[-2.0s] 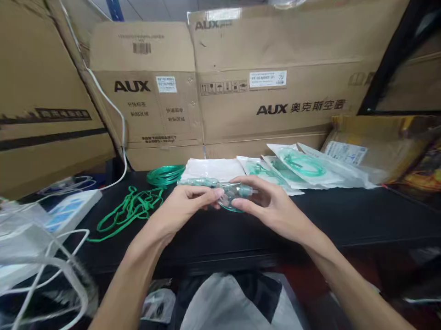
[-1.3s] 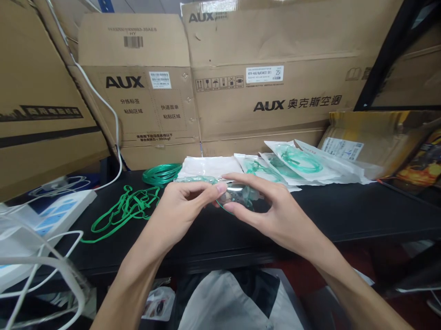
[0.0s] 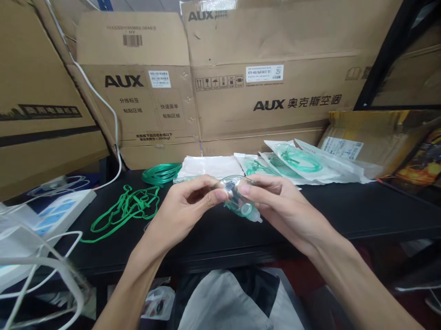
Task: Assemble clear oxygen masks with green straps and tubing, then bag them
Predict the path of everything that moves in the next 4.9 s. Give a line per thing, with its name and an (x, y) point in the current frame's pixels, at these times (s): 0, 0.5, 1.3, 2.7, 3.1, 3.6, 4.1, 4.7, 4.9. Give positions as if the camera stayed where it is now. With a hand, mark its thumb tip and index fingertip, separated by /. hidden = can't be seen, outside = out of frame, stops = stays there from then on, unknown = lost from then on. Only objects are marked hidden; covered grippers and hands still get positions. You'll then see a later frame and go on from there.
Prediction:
clear oxygen mask: (238, 197) (237, 200) (239, 204) (232, 199) (232, 200) (231, 195) (229, 197) (227, 202) (227, 206)
left hand: (228, 193)/(222, 202) (229, 197)/(229, 189) (231, 202)/(226, 203) (232, 198)/(232, 201) (232, 200)/(231, 205) (230, 192)/(229, 197) (223, 193)/(228, 199) (226, 193)/(227, 204) (226, 197)/(226, 210)
right hand: (240, 192)/(239, 195) (235, 194)/(236, 195) (237, 201)/(236, 204) (232, 208)/(237, 201) (232, 207)/(236, 206) (232, 202)/(236, 200) (233, 202)/(236, 201) (232, 206)/(233, 210) (232, 209)/(230, 214)

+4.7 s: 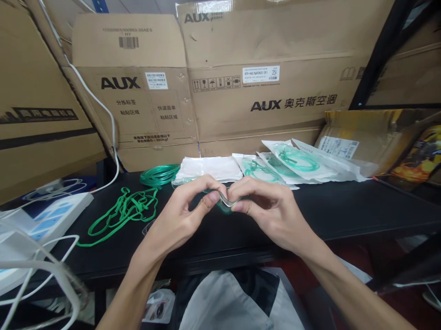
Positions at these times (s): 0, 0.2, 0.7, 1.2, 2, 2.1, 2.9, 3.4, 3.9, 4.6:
clear oxygen mask: (225, 203) (225, 207) (227, 201) (224, 201) (231, 204) (231, 204) (255, 202) (256, 202) (268, 200) (256, 202)
green elastic strap: hidden hidden hidden hidden (142, 203) (144, 201) (223, 195) (233, 233) (231, 235) (226, 231)
left hand: (224, 194)/(225, 205) (224, 198)/(224, 210) (224, 194)/(228, 197) (228, 190)/(226, 194) (154, 212)/(147, 218) (152, 202)/(147, 208) (224, 196)/(221, 202) (222, 204)/(217, 210) (219, 202)/(224, 200) (230, 194)/(229, 194)
right hand: (230, 206)/(231, 210) (230, 209)/(228, 214) (230, 199)/(231, 201) (227, 193)/(226, 187) (225, 209)/(222, 199) (226, 209)/(223, 199) (255, 204)/(249, 194) (249, 198)/(244, 201) (232, 202)/(226, 209) (247, 201)/(243, 186)

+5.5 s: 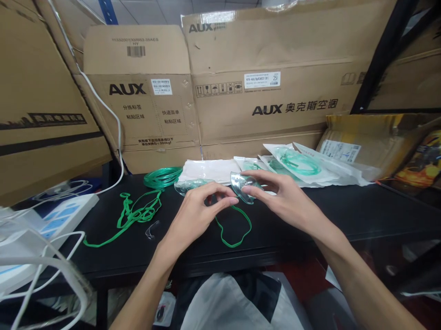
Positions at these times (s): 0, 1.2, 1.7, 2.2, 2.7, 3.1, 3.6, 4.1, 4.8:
clear oxygen mask: (242, 187) (236, 185) (237, 194) (238, 198) (235, 197) (238, 192) (238, 185) (231, 188) (232, 190)
green elastic strap: (234, 229) (240, 232) (240, 238) (241, 233) (229, 260) (226, 254) (235, 234) (230, 224) (230, 224)
left hand: (238, 199)/(235, 200) (239, 197)/(238, 194) (236, 196)/(228, 210) (235, 200)/(232, 212) (234, 197)/(232, 209) (192, 232)/(186, 229) (211, 196)/(210, 198) (213, 184)/(215, 184) (214, 189)/(216, 188)
right hand: (244, 188)/(238, 176) (241, 193)/(240, 197) (250, 190)/(245, 198) (265, 176)/(262, 182) (232, 202)/(235, 193) (235, 198)/(241, 188) (239, 194)/(237, 176) (235, 203)/(236, 181) (235, 204)/(234, 184)

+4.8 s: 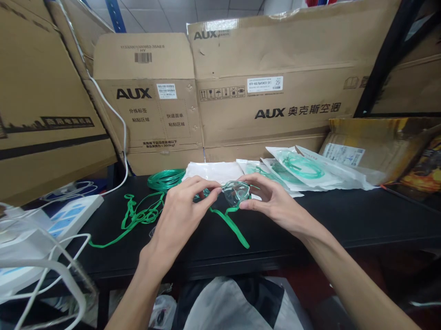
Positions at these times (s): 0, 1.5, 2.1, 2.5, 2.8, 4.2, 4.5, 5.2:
clear oxygen mask: (236, 192) (243, 205) (233, 203) (222, 201) (223, 203) (236, 193) (240, 195) (242, 195)
green elastic strap: (234, 226) (250, 222) (233, 209) (225, 205) (213, 206) (229, 217) (235, 229) (230, 226)
left hand: (218, 191)/(220, 190) (236, 203)/(239, 194) (241, 202)/(240, 195) (229, 196)/(226, 189) (228, 198)/(225, 193) (229, 183)/(233, 178) (238, 194)/(235, 184) (229, 188)/(224, 187)
right hand: (239, 207)/(238, 187) (240, 196)/(240, 199) (245, 192)/(240, 198) (260, 180)/(256, 186) (260, 181)/(257, 186) (227, 201)/(226, 186) (230, 201)/(226, 190) (235, 203)/(228, 191)

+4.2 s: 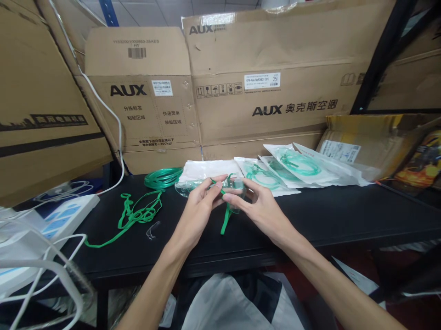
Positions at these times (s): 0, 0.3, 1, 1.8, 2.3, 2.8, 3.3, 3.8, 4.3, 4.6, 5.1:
clear oxygen mask: (233, 191) (237, 192) (241, 192) (251, 174) (253, 208) (246, 208) (248, 208) (248, 207) (283, 206) (304, 205) (303, 208)
green elastic strap: (226, 214) (232, 227) (229, 223) (238, 199) (224, 223) (217, 224) (218, 224) (218, 224) (249, 222) (269, 214) (289, 208)
coil of green tubing: hidden hidden hidden hidden hidden (169, 173) (163, 171) (144, 116) (227, 166) (231, 231) (228, 233)
left hand: (226, 180)/(230, 176) (235, 192)/(232, 182) (226, 186)/(222, 185) (241, 215)/(240, 221) (214, 220)/(210, 227) (176, 175)/(173, 173) (163, 165)/(160, 166) (138, 101)/(128, 100) (206, 165)/(208, 153) (220, 262)/(224, 246) (216, 212)/(217, 208)
right hand: (224, 198)/(223, 184) (226, 199)/(224, 188) (232, 200)/(224, 188) (250, 177)/(246, 165) (250, 219)/(243, 200) (244, 221)/(238, 203) (245, 220)/(238, 202) (243, 221)/(239, 204) (278, 220)/(269, 198) (297, 213)/(289, 189) (237, 209)/(234, 210)

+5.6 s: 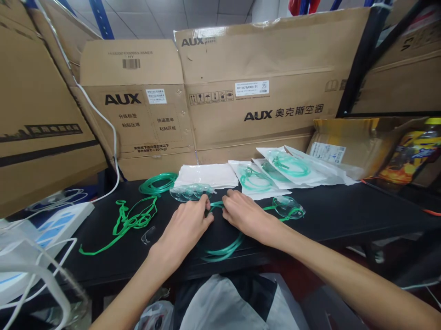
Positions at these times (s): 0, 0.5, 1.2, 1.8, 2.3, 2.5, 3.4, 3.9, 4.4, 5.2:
clear oxygen mask: (289, 208) (289, 208) (308, 179) (242, 202) (240, 208) (238, 207) (238, 205) (237, 205) (236, 206) (233, 203)
green elastic strap: (274, 211) (274, 211) (277, 202) (261, 226) (261, 233) (264, 232) (241, 244) (244, 246) (246, 244) (239, 239)
coil of green tubing: (219, 231) (212, 226) (209, 230) (211, 224) (213, 223) (213, 223) (212, 224) stops
left hand: (209, 213)/(209, 212) (201, 235)/(205, 231) (215, 212)/(220, 213) (218, 205)/(222, 204) (221, 210)/(223, 209) (222, 211)/(225, 211) (221, 205)/(223, 205) (221, 208)/(225, 210) (224, 209)/(228, 210) (224, 204)/(226, 200)
right hand: (226, 209)/(225, 211) (226, 215)/(223, 218) (294, 179)/(300, 172) (238, 210)/(237, 198) (232, 216)/(233, 203) (233, 214)/(232, 202) (235, 205)/(236, 204) (234, 211)/(231, 201) (234, 211)/(230, 201) (232, 198)/(239, 214)

